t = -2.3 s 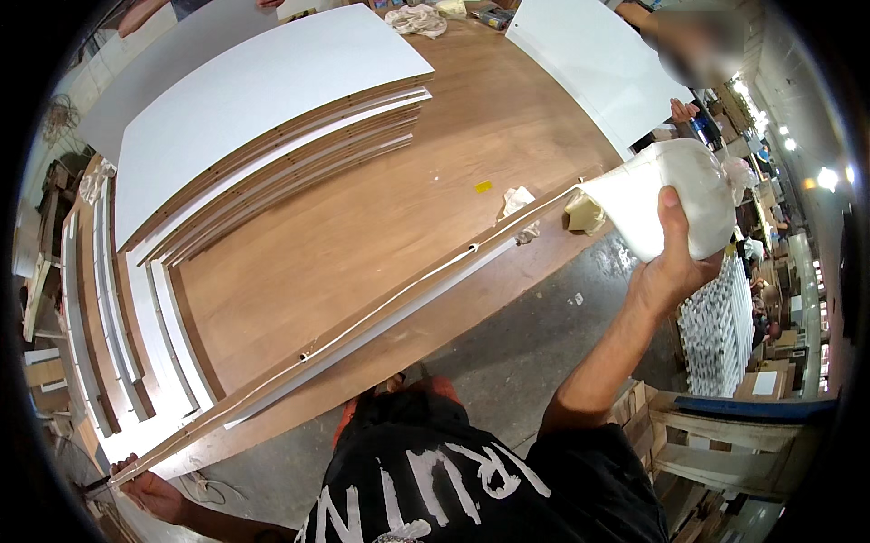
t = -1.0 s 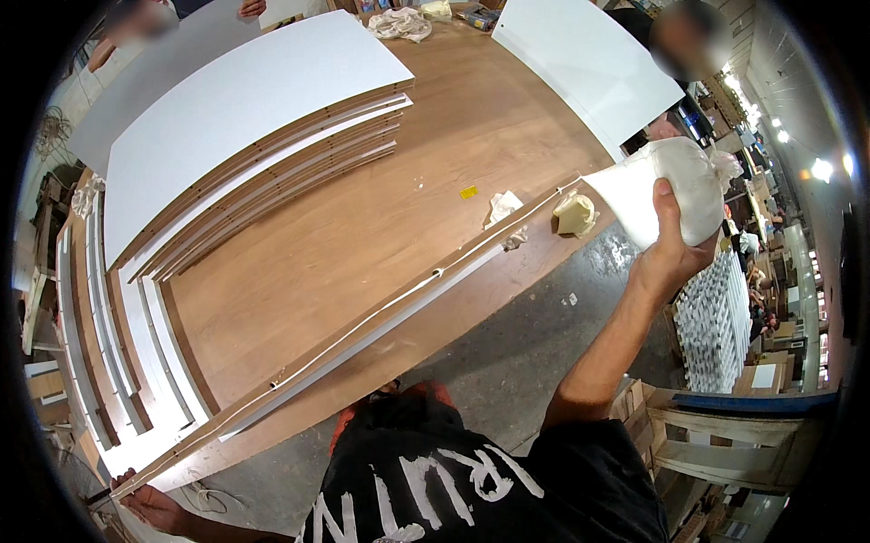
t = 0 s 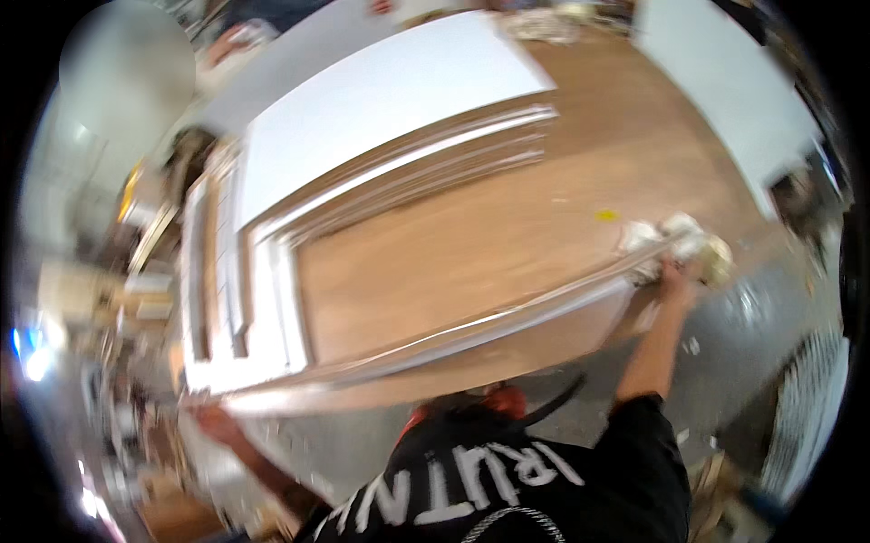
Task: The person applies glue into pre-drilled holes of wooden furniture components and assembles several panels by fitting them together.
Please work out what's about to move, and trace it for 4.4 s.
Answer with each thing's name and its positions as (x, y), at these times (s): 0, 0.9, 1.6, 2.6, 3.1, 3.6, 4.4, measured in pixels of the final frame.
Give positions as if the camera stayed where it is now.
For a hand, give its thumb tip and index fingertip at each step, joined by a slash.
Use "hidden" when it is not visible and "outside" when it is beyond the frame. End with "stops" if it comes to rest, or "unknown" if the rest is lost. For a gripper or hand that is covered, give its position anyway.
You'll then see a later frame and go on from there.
white plastic glue bottle: (684, 239) (660, 287) stops
large white panel with drilled edge: (442, 339) (352, 365) (341, 374) (346, 371) (346, 370) (343, 371) (311, 376)
left hand: (192, 410)/(188, 392) (213, 392)/(218, 374) stops
right hand: (681, 248)/(690, 247) (325, 396)/(304, 354) (326, 414)/(299, 379) (277, 404)/(273, 379) (317, 432)/(298, 395) (342, 427)/(304, 385) (287, 446)/(256, 420)

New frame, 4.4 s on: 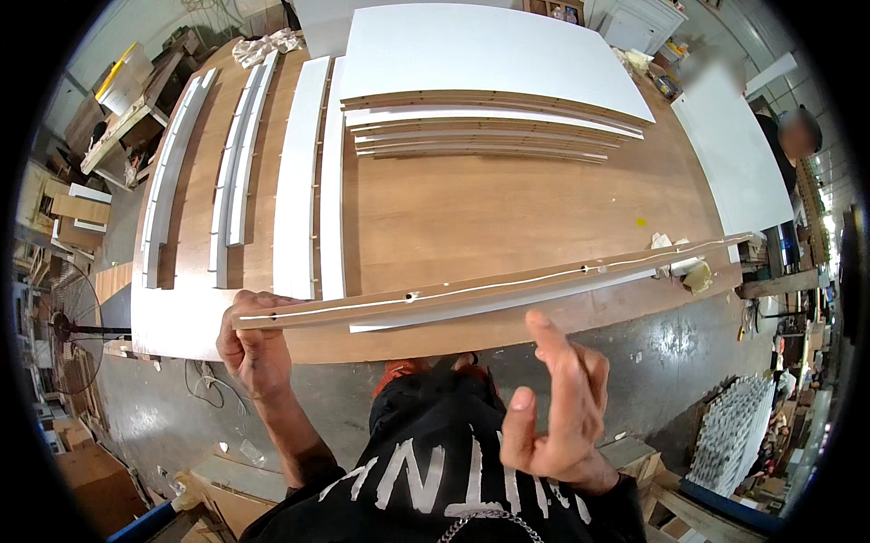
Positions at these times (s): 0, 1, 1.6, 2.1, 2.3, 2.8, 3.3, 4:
large white panel with drilled edge: (503, 292) (508, 294) (510, 292) (450, 299) (443, 315) (455, 311) (463, 311) hidden
left hand: (243, 338)/(262, 305) (250, 332)/(274, 296) (255, 332)/(277, 295) (282, 322)/(302, 299) (302, 320)/(311, 296) (363, 326)/(383, 294) (376, 334)/(403, 311) (386, 343)/(405, 314)
right hand: (529, 389)/(540, 343) (527, 375)/(575, 313) (547, 345)/(593, 281) (558, 384)/(578, 385) (452, 411)/(464, 416) (214, 414)/(215, 405) (170, 342)/(178, 338) (167, 303)/(174, 298)

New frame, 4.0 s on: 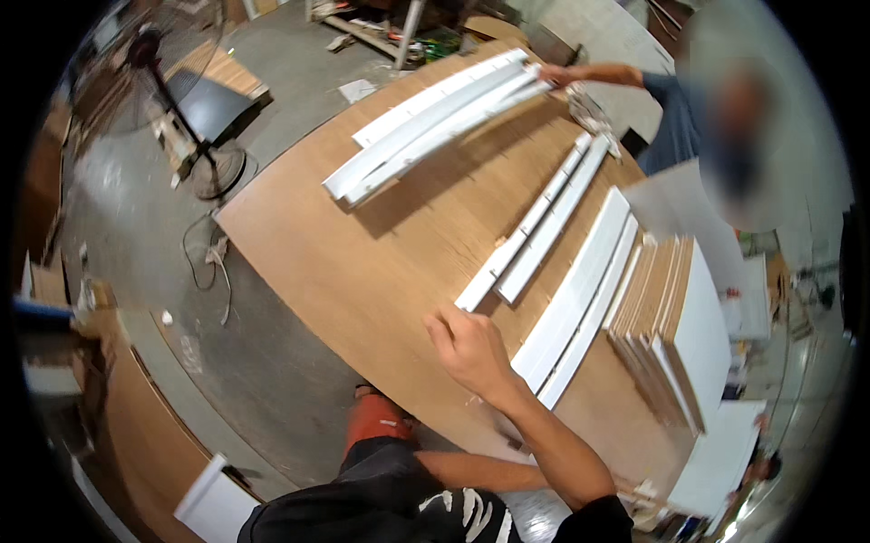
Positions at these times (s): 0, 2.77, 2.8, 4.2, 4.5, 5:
large white panel with drilled edge: hidden (609, 469) (610, 468) (591, 453) (589, 456) (637, 488)
long white rail with dowels: (421, 122) outside outside outside outside (729, 484)
left hand: (601, 491)/(617, 481) (582, 461)/(574, 409) (584, 459)/(575, 408) (579, 442)/(561, 409) (555, 446)/(543, 399) (659, 493)/(665, 446)

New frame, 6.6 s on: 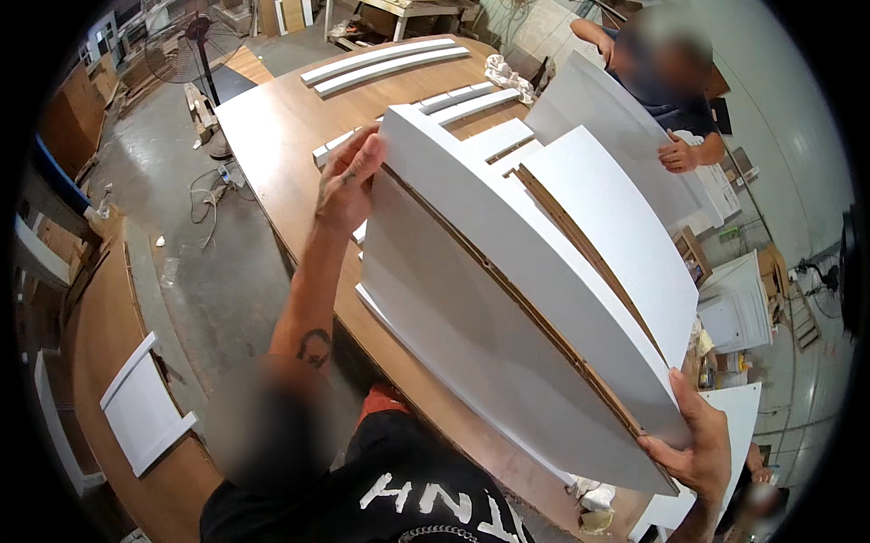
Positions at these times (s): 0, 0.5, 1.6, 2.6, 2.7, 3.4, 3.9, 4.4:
large white panel with drilled edge: (469, 326) (467, 318) (449, 319) (454, 315) (461, 311) (492, 333) (587, 435) (585, 455)
long white rail with dowels: (551, 258) (544, 260) (531, 227) (533, 247) (536, 247) (566, 258) (625, 395) (638, 416)
left hand: (371, 138)/(400, 127) (375, 142)/(407, 130) (380, 137)/(409, 127) (386, 148)/(411, 137) (390, 151)/(413, 135) (274, 63)/(373, 12) (651, 258)/(605, 254) (633, 313)/(585, 265)
right hand: (647, 446)/(673, 371) (636, 448)/(666, 378) (671, 433)/(697, 365) (644, 435)/(670, 375) (643, 435)/(669, 376) (691, 382)/(675, 371) (683, 392)/(668, 403) (719, 415)/(713, 394)

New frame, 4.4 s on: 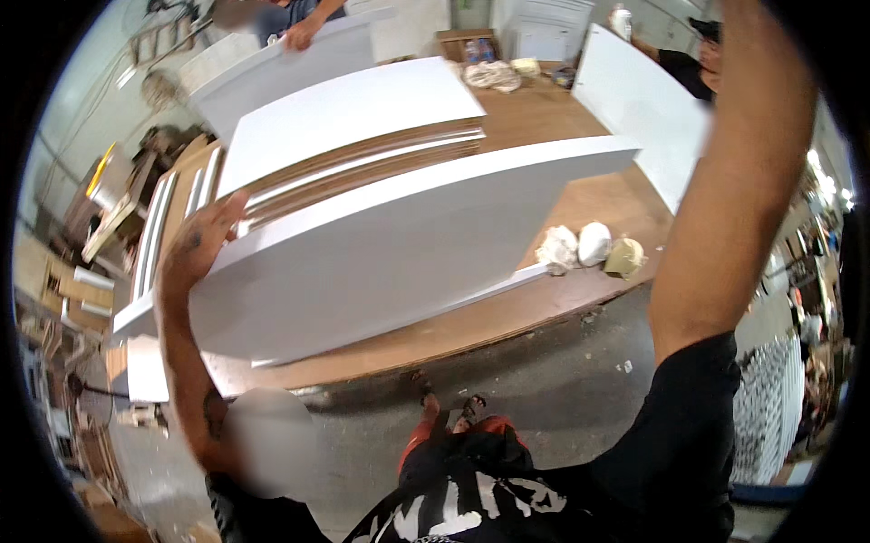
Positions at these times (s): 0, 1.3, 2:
large white panel with drilled edge: (381, 278) (370, 273) (480, 218)
long white rail with dowels: (381, 197) (381, 196) (469, 200)
left hand: (244, 189)/(242, 201) (140, 265)/(137, 249) (371, 154)/(354, 176)
right hand: (370, 98)/(399, 90) (409, 140)/(429, 167) (631, 142)/(604, 129)

